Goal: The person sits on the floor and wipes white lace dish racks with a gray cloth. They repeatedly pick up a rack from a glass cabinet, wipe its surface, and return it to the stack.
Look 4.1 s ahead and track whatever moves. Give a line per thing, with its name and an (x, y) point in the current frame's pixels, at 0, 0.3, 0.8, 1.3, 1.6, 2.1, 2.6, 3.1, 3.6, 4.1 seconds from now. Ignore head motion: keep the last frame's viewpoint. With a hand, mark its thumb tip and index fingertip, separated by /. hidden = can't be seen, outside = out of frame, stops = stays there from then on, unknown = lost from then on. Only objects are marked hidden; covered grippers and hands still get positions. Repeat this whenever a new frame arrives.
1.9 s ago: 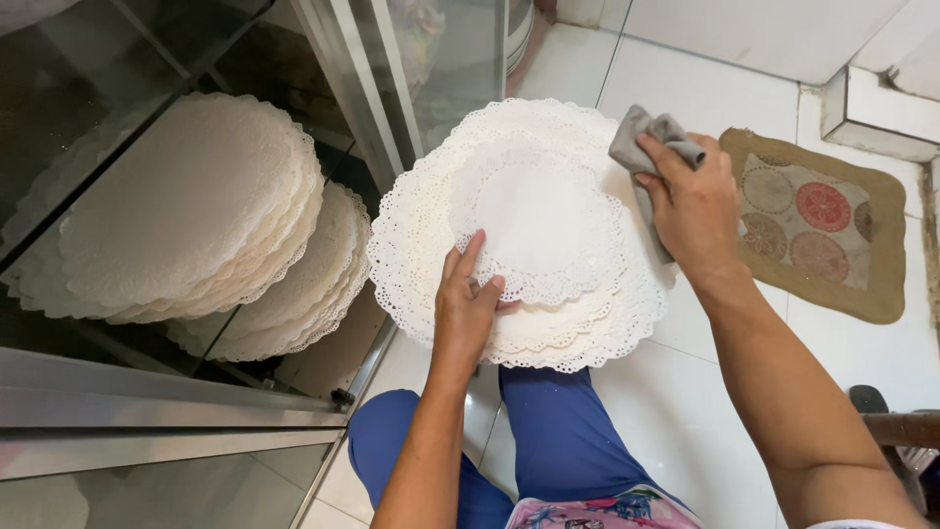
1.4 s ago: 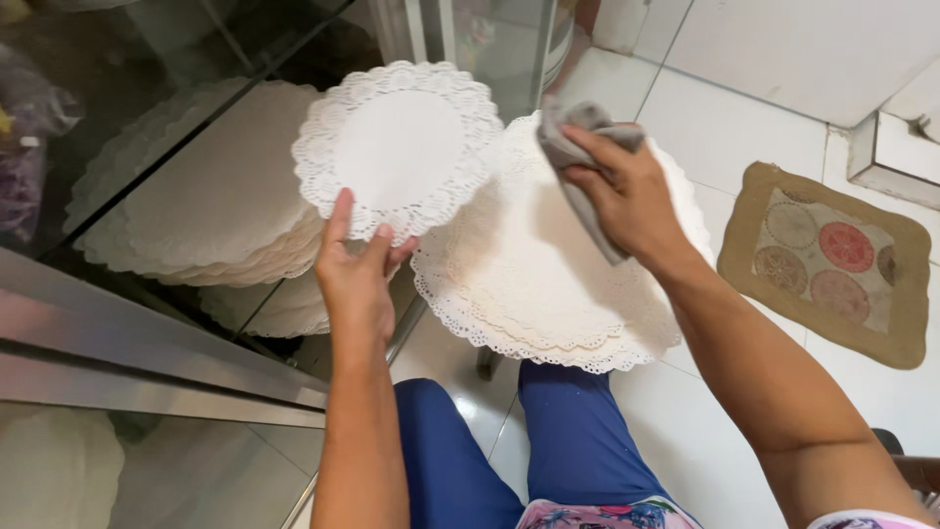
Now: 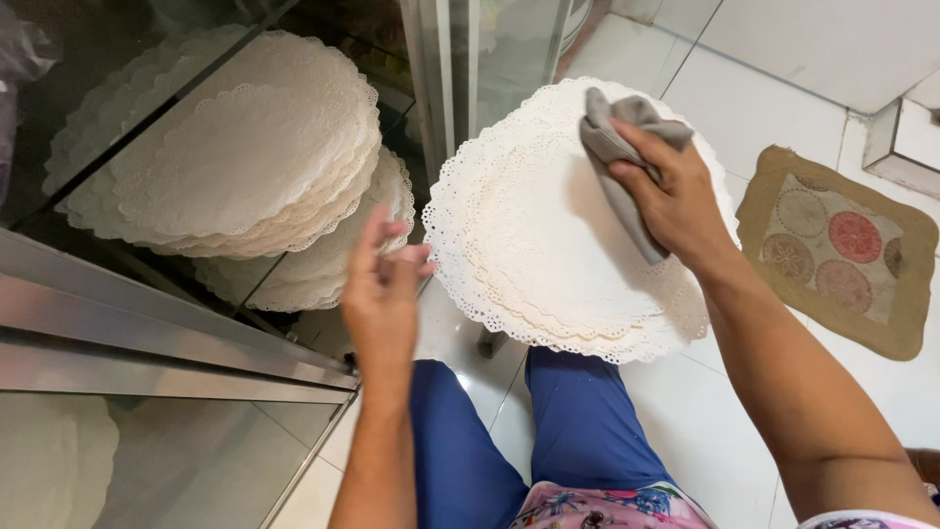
gray cloth: (617, 144) (640, 187) (639, 188) (645, 184) (628, 174) (576, 201) (649, 111) (534, 184) (629, 108) (572, 224)
white lace doily: (576, 228) (576, 228) (602, 221) (592, 221) (601, 218) (597, 220) (587, 210) (590, 220) (596, 212) (590, 218)
left hand: (406, 254)/(381, 212) (515, 267)/(490, 226) (546, 266)/(521, 224) (546, 262)/(512, 214) (552, 260)/(548, 233) (551, 269)/(547, 247) (553, 270)/(548, 246) (543, 272)/(540, 249) (547, 269)/(546, 244) (548, 270)/(538, 250)
right hand: (614, 164)/(614, 122) (632, 199)/(635, 166) (630, 200)/(634, 165) (637, 202)/(640, 166) (613, 198)/(612, 158) (566, 233)/(557, 190) (635, 143)/(635, 108) (533, 208)/(517, 183) (621, 128)/(624, 99) (574, 250)/(561, 218)

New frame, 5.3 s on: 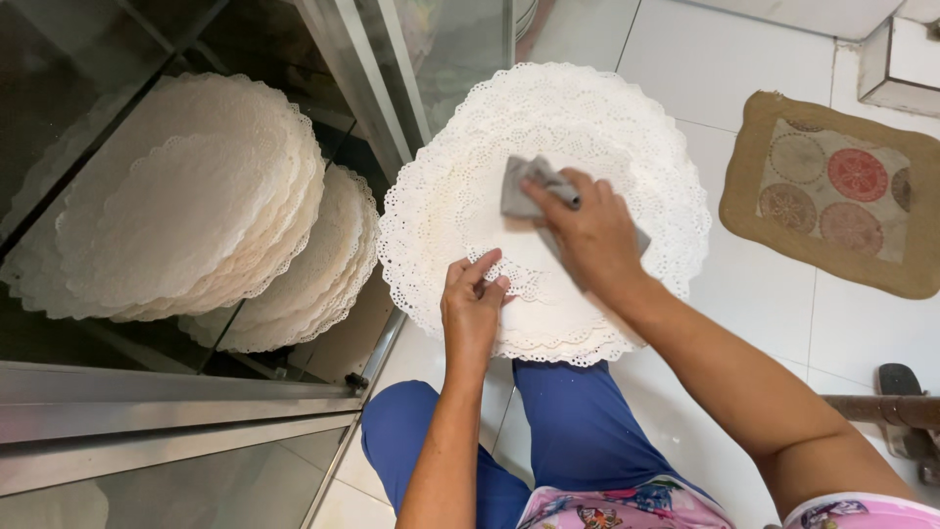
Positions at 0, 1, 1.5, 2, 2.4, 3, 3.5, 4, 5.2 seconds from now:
gray cloth: (536, 191) (491, 121) (298, 187) (424, 167) (559, 191) (566, 187) (575, 169) (502, 232) (463, 187)
white lace doily: (540, 213) (353, 151) (176, 190) stops
left hand: (502, 281)/(497, 255) (341, 264)/(290, 230) (201, 282)/(130, 279) (225, 302)/(142, 297) (442, 314)/(399, 273) (476, 304)/(428, 265) (494, 299)/(490, 262) (505, 291)/(491, 261) (497, 297)/(480, 262)
right hand: (536, 216)/(525, 184) (489, 146)/(473, 95) (293, 203)/(269, 167) (424, 192)/(400, 144) (560, 214)/(549, 178) (566, 208)/(556, 171) (574, 194)/(566, 153) (506, 259)/(492, 226) (472, 214)/(450, 186)

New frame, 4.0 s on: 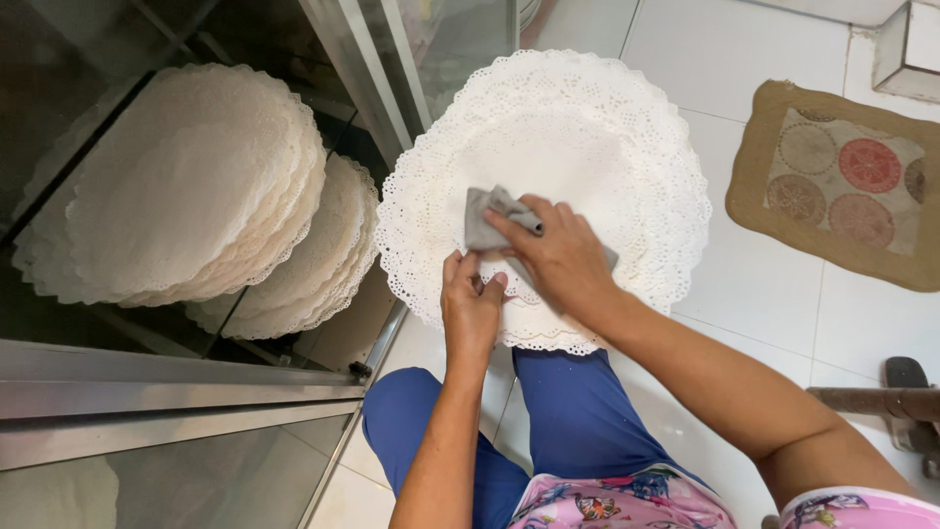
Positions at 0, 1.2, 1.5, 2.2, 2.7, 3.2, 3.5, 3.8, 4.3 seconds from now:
gray cloth: (499, 220) (462, 176) (522, 113) (499, 242) (568, 160) (500, 264) (520, 247) (572, 179) (470, 188)
right hand: (503, 247)/(489, 214) (471, 202)/(449, 175) (523, 140)/(517, 113) (501, 268)/(488, 240) (568, 186)/(562, 153) (513, 289)/(490, 264) (527, 271)/(511, 243) (575, 207)/(565, 174) (477, 209)/(456, 190)

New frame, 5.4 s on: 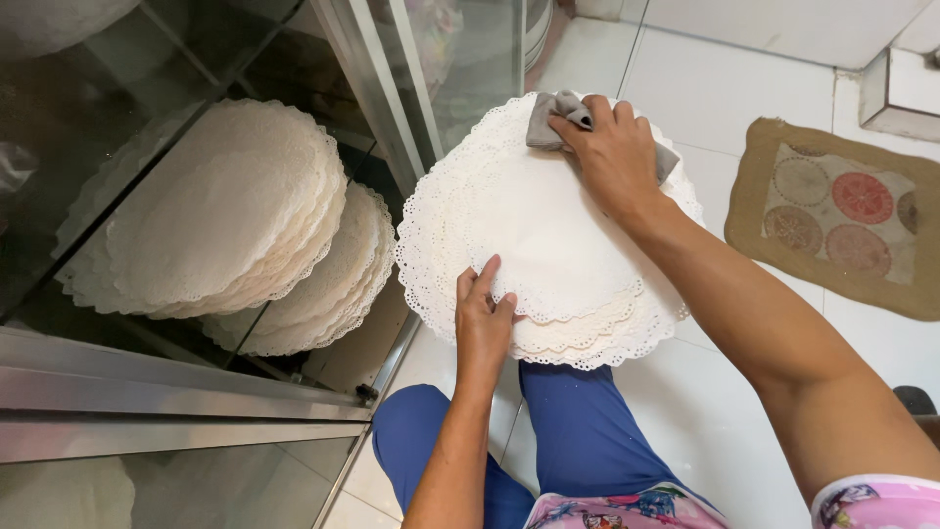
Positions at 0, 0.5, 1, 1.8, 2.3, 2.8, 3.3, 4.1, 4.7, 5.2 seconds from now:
gray cloth: (560, 122) (497, 118) (355, 128) (347, 164) (546, 190) (566, 182) (515, 240) (509, 189) (511, 165) (541, 159)
white lace doily: (551, 231) (480, 194) (244, 182) (221, 201) stops
small white lace doily: hidden hidden (519, 246) (519, 246) (519, 246) (533, 237) (544, 230) stops
left hand: (510, 296)/(498, 260) (454, 276)/(423, 230) (252, 259)/(204, 239) (253, 290)/(189, 273) (476, 329)/(433, 290) (503, 297)/(485, 267) (512, 288)/(502, 267) (518, 289)/(488, 252) (516, 294)/(498, 256) (517, 291)/(495, 255)
right hand: (572, 136)/(553, 119) (510, 140)/(486, 111) (359, 154)/(337, 120) (357, 186)/(327, 153) (546, 207)/(534, 178) (566, 196)/(556, 168) (520, 265)/(506, 238) (509, 217)/(489, 184) (508, 194)/(499, 158) (542, 189)/(532, 155)

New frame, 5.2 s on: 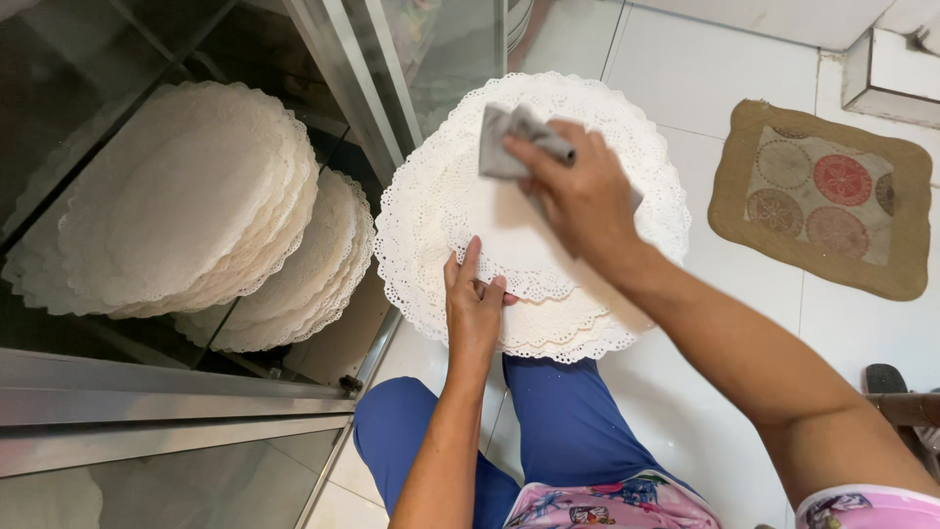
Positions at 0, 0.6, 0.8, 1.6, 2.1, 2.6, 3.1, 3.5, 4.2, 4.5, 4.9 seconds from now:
gray cloth: (517, 144) (520, 176) (542, 145) (458, 201) (507, 121) (520, 86) (315, 133) (237, 185) (465, 153) (539, 196) (541, 197)
small white lace doily: (524, 217) (526, 221) (527, 218) (525, 218) (526, 215) (506, 193) (240, 176) (171, 185) (187, 197) stops
left hand: (495, 282)/(473, 244) (497, 281)/(475, 243) (498, 281)/(475, 241) (496, 279)/(437, 229) (496, 282)/(473, 242) (474, 268)/(448, 225) (257, 260)/(189, 235) (193, 265)/(136, 252) (334, 307)/(292, 271) (422, 317)/(388, 279) (440, 320)/(407, 282)
right hand: (519, 176)/(507, 140) (521, 202)/(513, 171) (541, 170)/(537, 140) (461, 225)/(441, 196) (511, 147)/(501, 118) (522, 111)/(507, 75) (321, 160)/(293, 123) (236, 205)/(210, 169) (466, 174)/(451, 128) (539, 217)/(532, 182) (536, 217)/(530, 184)

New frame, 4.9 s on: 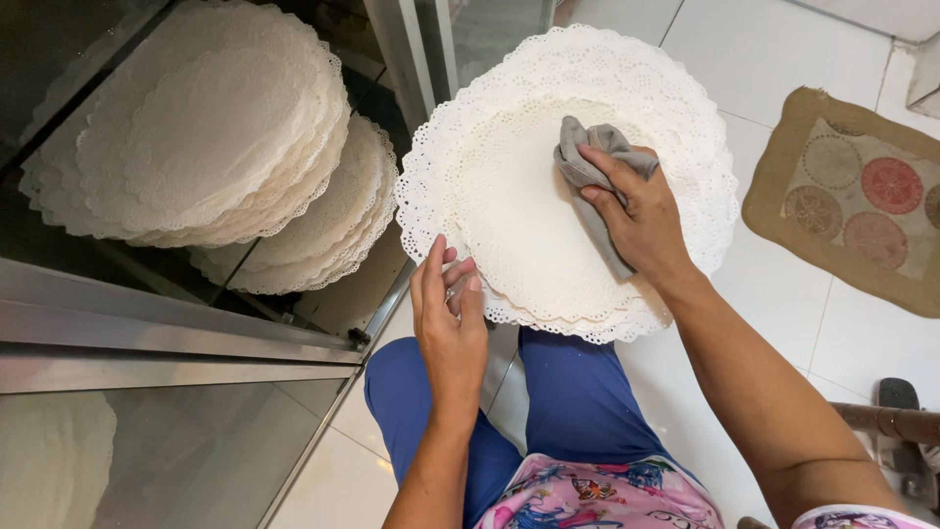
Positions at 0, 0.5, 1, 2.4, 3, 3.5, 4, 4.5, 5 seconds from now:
gray cloth: (593, 165) (594, 167) (593, 168) (589, 172) (587, 170) (589, 171) (589, 172) (615, 154) (524, 210)
white lace doily: (562, 209) (562, 209) (561, 209) (559, 211) (555, 206) (556, 205) (555, 204) (558, 192) (570, 190)
left hand: (470, 284)/(440, 241) (489, 280)/(451, 239) (484, 271)/(453, 234) (512, 284)/(502, 249) (511, 267)/(509, 260) (512, 291)/(519, 276) (514, 300)/(521, 290) (519, 269)/(520, 268) (514, 259)/(495, 230)
right hand: (584, 186)/(584, 149) (586, 190)/(586, 153) (587, 190)/(585, 153) (584, 192)/(584, 155) (582, 192)/(583, 155) (584, 194)/(584, 157) (582, 194)/(582, 157) (603, 180)/(611, 139) (519, 239)/(502, 199)

